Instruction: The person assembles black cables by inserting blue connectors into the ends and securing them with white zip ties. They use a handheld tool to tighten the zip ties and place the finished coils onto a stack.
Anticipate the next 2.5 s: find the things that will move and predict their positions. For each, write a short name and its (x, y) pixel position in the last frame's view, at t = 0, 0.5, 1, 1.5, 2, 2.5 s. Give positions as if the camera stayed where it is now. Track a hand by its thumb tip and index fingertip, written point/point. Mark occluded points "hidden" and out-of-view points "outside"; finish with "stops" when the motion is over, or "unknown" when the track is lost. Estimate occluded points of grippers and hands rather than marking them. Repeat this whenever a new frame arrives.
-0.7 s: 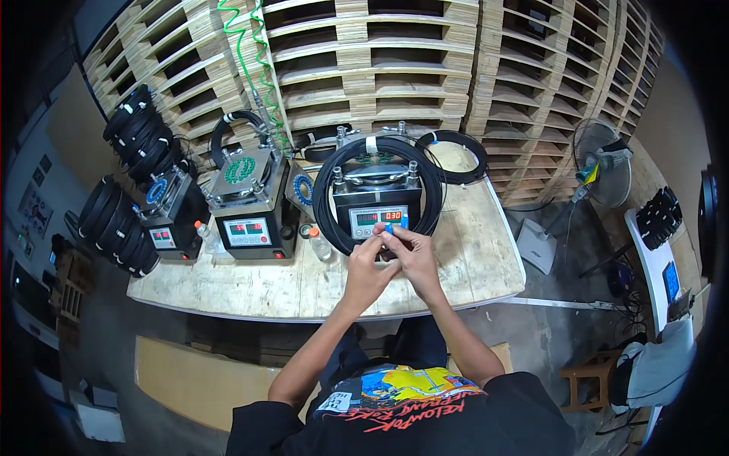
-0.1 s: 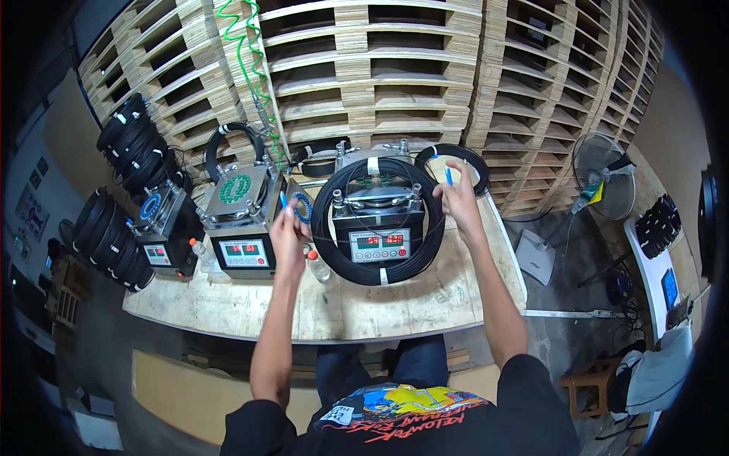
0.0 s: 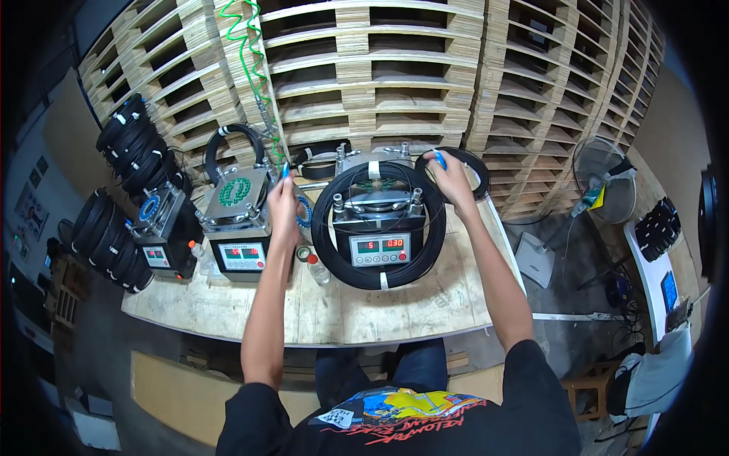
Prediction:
blue cable connector: (285, 171) (352, 144) (356, 151) stops
blue cable connector: (440, 160) (380, 141) (381, 159) hidden hidden hidden
left hand: (289, 177)/(299, 174) (347, 141)/(344, 142) (351, 151)/(348, 150) stops
right hand: (433, 161)/(429, 152) (382, 143)/(382, 135) (387, 160)/(383, 157) (386, 163)/(381, 160) (380, 157)/(380, 157) (384, 163)/(378, 159)

